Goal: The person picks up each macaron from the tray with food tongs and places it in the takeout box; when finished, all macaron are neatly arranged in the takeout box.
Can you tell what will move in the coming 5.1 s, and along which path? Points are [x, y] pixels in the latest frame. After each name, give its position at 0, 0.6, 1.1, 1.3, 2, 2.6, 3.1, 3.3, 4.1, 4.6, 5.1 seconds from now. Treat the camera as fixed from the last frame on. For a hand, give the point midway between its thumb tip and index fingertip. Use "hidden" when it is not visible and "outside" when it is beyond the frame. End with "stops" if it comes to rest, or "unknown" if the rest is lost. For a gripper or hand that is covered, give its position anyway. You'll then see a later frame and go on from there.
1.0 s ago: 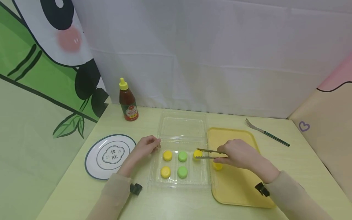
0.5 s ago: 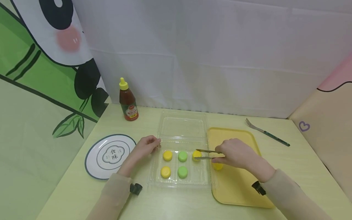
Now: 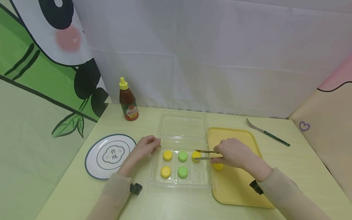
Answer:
metal food tongs: [212, 155] [212, 155] [212, 156] [212, 156] [212, 156] [212, 156] [214, 154] [216, 153] [225, 150] [234, 152] [241, 156]
right hand: [212, 161] [213, 161] [213, 161] [212, 161] [212, 162] [212, 162] [214, 161] [216, 160] [222, 156] [230, 157] [238, 162]

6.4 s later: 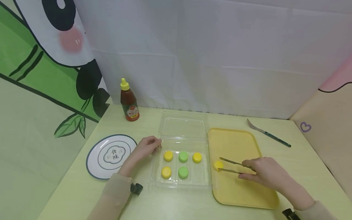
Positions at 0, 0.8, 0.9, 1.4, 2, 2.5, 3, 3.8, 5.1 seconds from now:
metal food tongs: [240, 167] [239, 169] [239, 169] [240, 169] [241, 168] [244, 166] [249, 161] [247, 156] [229, 160]
yellow macaron: [219, 166] [219, 165] [219, 165] [219, 165] [221, 165] [223, 161] [227, 156] [224, 151] [208, 157]
right hand: [237, 173] [238, 176] [238, 176] [239, 176] [239, 175] [243, 172] [250, 168] [248, 162] [229, 166]

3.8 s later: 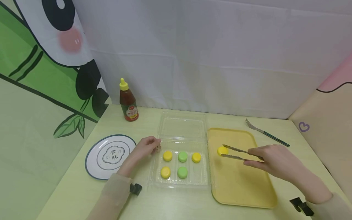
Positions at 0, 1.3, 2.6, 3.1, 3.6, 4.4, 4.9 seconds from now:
metal food tongs: [245, 156] [228, 160] [219, 168] [216, 169] stops
yellow macaron: [223, 152] [206, 157] [199, 168] [197, 171] stops
right hand: [246, 162] [228, 166] [220, 174] [217, 175] [216, 176] [215, 177] unknown

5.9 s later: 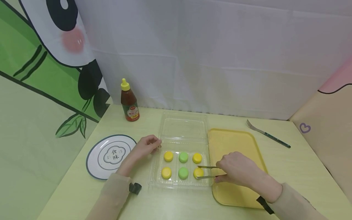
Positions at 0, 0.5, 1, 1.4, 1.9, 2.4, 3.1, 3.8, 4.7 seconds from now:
metal food tongs: [215, 172] [216, 170] [226, 160] [245, 150] [268, 146] [280, 147] [282, 159] [279, 164] [279, 165]
right hand: [216, 178] [217, 176] [224, 165] [240, 154] [263, 153] [273, 152] [273, 159] [271, 163] [270, 165]

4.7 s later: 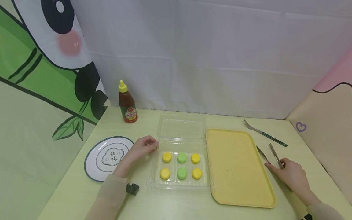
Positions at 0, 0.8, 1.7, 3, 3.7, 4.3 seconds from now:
left hand: [153, 144] [153, 144] [152, 142] [149, 130] stops
right hand: [268, 164] [267, 164] [259, 149] [214, 132] [203, 130] [202, 129]

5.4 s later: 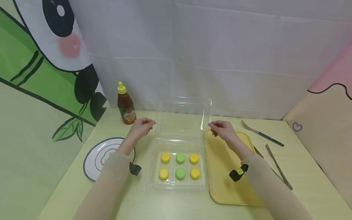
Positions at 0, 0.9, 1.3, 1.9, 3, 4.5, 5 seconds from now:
clear plastic takeout box with hinged lid: [180, 145] [180, 152] [180, 160] [180, 164] stops
left hand: [150, 121] [146, 127] [145, 141] [145, 165] [145, 176] [145, 179] [145, 182]
right hand: [205, 126] [209, 135] [210, 146] [208, 162] [207, 171] [209, 182] [209, 187]

